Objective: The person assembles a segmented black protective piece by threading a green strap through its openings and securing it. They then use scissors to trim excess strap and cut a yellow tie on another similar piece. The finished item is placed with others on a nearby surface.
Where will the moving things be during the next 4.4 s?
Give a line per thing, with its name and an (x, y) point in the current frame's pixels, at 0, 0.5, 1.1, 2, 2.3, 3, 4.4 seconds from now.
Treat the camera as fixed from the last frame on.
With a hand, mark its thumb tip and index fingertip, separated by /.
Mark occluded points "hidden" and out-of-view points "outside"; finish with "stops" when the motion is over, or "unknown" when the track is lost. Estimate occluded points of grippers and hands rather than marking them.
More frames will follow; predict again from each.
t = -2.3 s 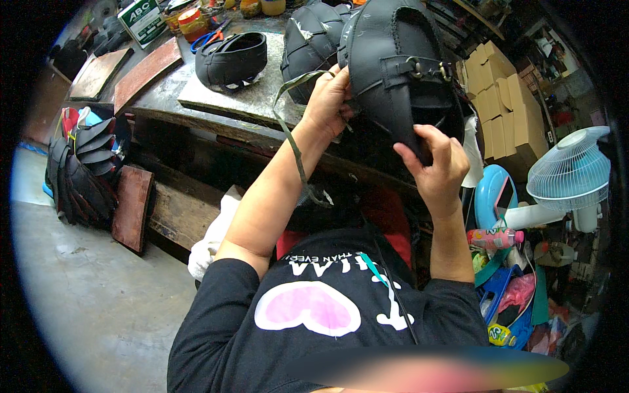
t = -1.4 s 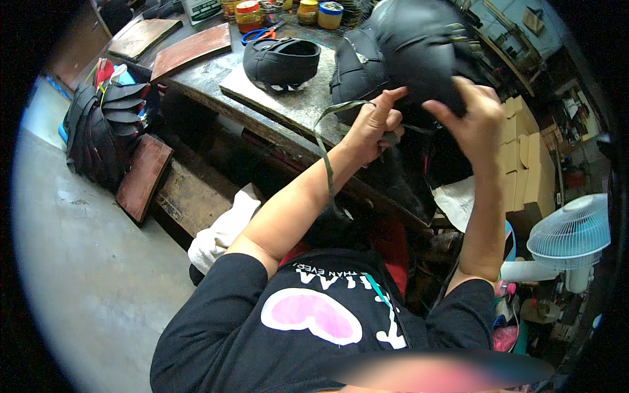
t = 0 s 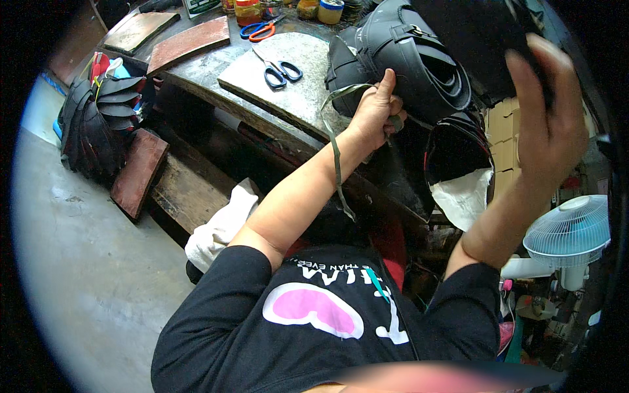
green strap: (331, 138) (323, 134) (346, 133) (333, 117) (342, 124) (371, 132) (460, 182)
long curved stack of black shoe uppers: (352, 64) (352, 64) (352, 64) (352, 64) (352, 64) (352, 64) (428, 93)
black buckled shoe upper: (482, 44) (405, 49) (517, 162) (446, 95) (441, 96) (526, 187) (492, 183)
left hand: (388, 66)/(385, 103) (369, 63)/(390, 91) (441, 123)/(436, 96) (416, 85)/(410, 100) (430, 108)/(410, 125) (453, 126)/(438, 105) (458, 161)/(460, 148)
right hand: (494, 55)/(500, 37) (408, 82)/(428, 58) (524, 113)/(533, 120) (509, 112)/(496, 115) (448, 91)/(434, 84) (506, 157)/(525, 117) (460, 154)/(459, 146)

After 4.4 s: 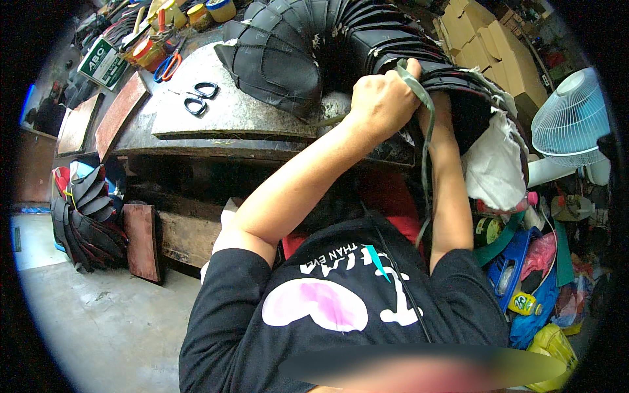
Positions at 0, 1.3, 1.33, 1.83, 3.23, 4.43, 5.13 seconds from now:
green strap: (427, 108) (370, 76) (368, 75) (416, 138) (368, 98) (375, 130) (342, 98)
long curved stack of black shoe uppers: (354, 29) (360, 31) (360, 28) (357, 24) (310, 8) (242, 53) (242, 53)
black buckled shoe upper: outside outside outside outside outside outside (277, 23)
left hand: (414, 86)/(408, 71) (409, 100)/(405, 77) (409, 99)/(405, 76) (404, 92)/(398, 73) (361, 133)/(335, 134) (368, 148)/(348, 143) (357, 128)/(341, 132)
right hand: (415, 76)/(412, 68) (449, 111)/(426, 123) (442, 118)/(424, 128) (409, 181)/(383, 155) (423, 112)/(408, 73) outside (368, 44)/(366, 16)

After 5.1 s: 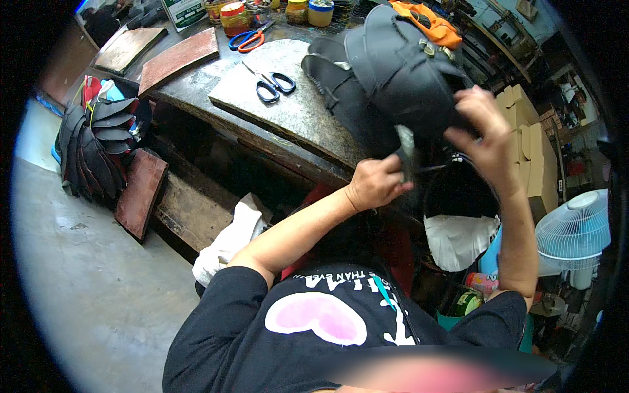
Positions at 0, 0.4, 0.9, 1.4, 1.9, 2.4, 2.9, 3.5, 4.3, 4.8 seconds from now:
green strap: (406, 152) (387, 120) (375, 119) (370, 117) (363, 113) (406, 161) (406, 166) stops
black buckled shoe upper: (408, 74) (430, 92) (432, 100) (425, 98) (425, 102) (514, 142) (487, 137) (494, 139) (492, 141) (515, 155)
black buckled shoe upper: hidden hidden hidden hidden hidden (418, 99) (409, 95) (404, 94) (404, 96) (419, 100)
left hand: (408, 183)/(392, 180) (395, 130)/(403, 135) (391, 125)/(405, 148) (385, 123)/(398, 149) (377, 122)/(392, 140) (385, 122)/(396, 151) stops
right hand: (454, 123)/(463, 101) (445, 162)/(456, 142) (456, 167)/(464, 144) (443, 175)/(447, 148) (442, 185)/(447, 168) (499, 211)/(520, 199) (481, 203)/(493, 187) (476, 211)/(485, 196) (475, 210)/(485, 195) (499, 221)/(515, 208)

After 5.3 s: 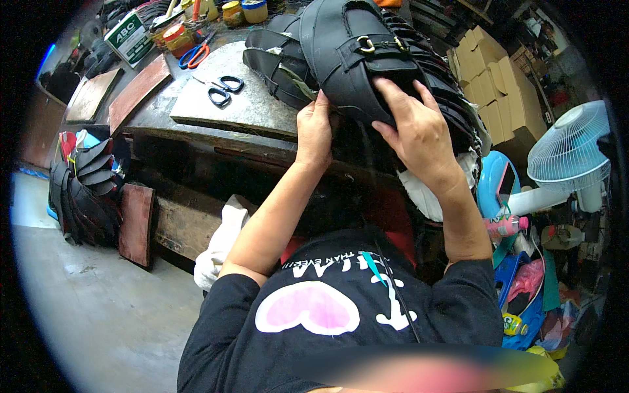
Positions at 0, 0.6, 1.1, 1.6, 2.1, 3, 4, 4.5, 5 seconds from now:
green strap: (300, 85) (352, 104) (342, 68) (361, 52) (389, 61) (326, 102) (396, 115) (402, 84) (421, 161)
long curved stack of black shoe uppers: (285, 54) (285, 54) (285, 54) (285, 54) (285, 54) (285, 54) (381, 64) (373, 60) (368, 37)
black buckled shoe upper: (359, 57) (383, 64) (534, 235) (412, 109) (414, 112) (439, 158) (447, 139) (435, 139) hidden
left hand: (322, 90)/(343, 98) (324, 88)/(348, 107) (367, 84)/(377, 95) (393, 93)/(383, 89) (398, 98)/(392, 95) (396, 128)/(384, 118) (406, 137)/(412, 103) (399, 129)/(403, 103) (398, 128)/(407, 107)
right hand: (381, 125)/(382, 87) (421, 111)/(436, 94) (564, 168)/(536, 123) (346, 38)/(352, 41) (412, 119)/(410, 101) (403, 145)/(404, 111) (415, 110)/(424, 95) (414, 163)/(407, 151) (423, 165)/(404, 150)

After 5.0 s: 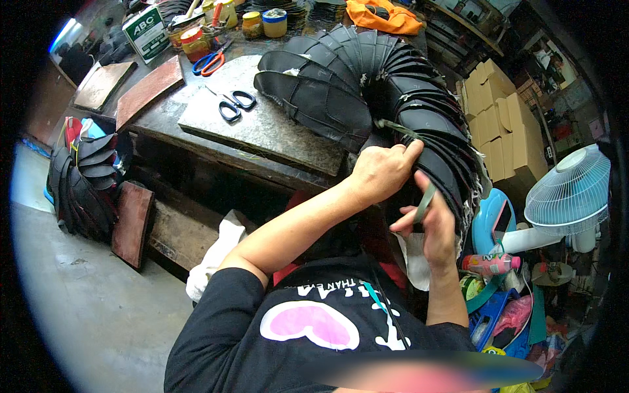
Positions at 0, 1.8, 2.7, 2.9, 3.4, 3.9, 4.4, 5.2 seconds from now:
green strap: (423, 201) (383, 146) (372, 121) (368, 138) (363, 137) (361, 121) (358, 123) (415, 119)
long curved stack of black shoe uppers: (388, 74) (367, 71) (383, 83) stops
left hand: (404, 166)/(415, 145) (413, 146)/(399, 143) (368, 118)/(364, 117) (361, 120)/(354, 120) (361, 121)/(354, 119) (315, 116)/(329, 114) (300, 136)/(295, 103) (395, 128)/(393, 124)
right hand: (425, 209)/(408, 189) (402, 118)/(428, 76) (395, 124)/(395, 127) (460, 107)/(446, 107) (342, 166)/(349, 168) (412, 120)/(403, 118) (410, 117)/(402, 116) (454, 111)/(448, 124)

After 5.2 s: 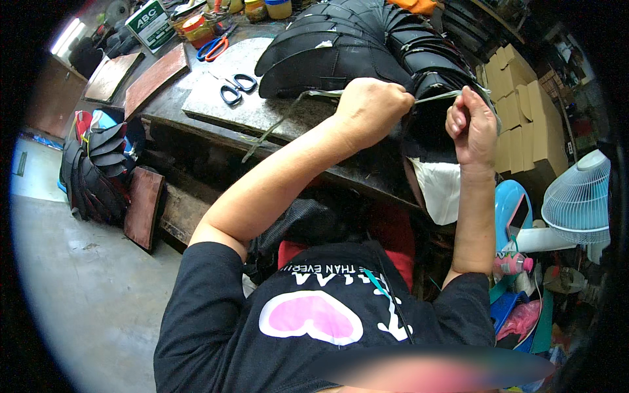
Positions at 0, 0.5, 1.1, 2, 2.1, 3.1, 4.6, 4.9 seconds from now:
green strap: (423, 99) (415, 72) (416, 104) (416, 105) (417, 107) (411, 87) (391, 140) (384, 145)
left hand: (401, 109)/(400, 104) (413, 102)/(409, 93) (413, 108)/(408, 97) (405, 76)/(402, 71) (404, 78)/(401, 73) (419, 103)/(415, 101) (393, 116)/(397, 114) (390, 116)/(395, 112)
right hand: (467, 91)/(460, 106) (421, 108)/(419, 85) (420, 111)/(422, 103) (433, 131)/(440, 137) (432, 135)/(438, 141) (422, 112)/(419, 97) (422, 111)/(415, 99) (418, 118)/(411, 94)

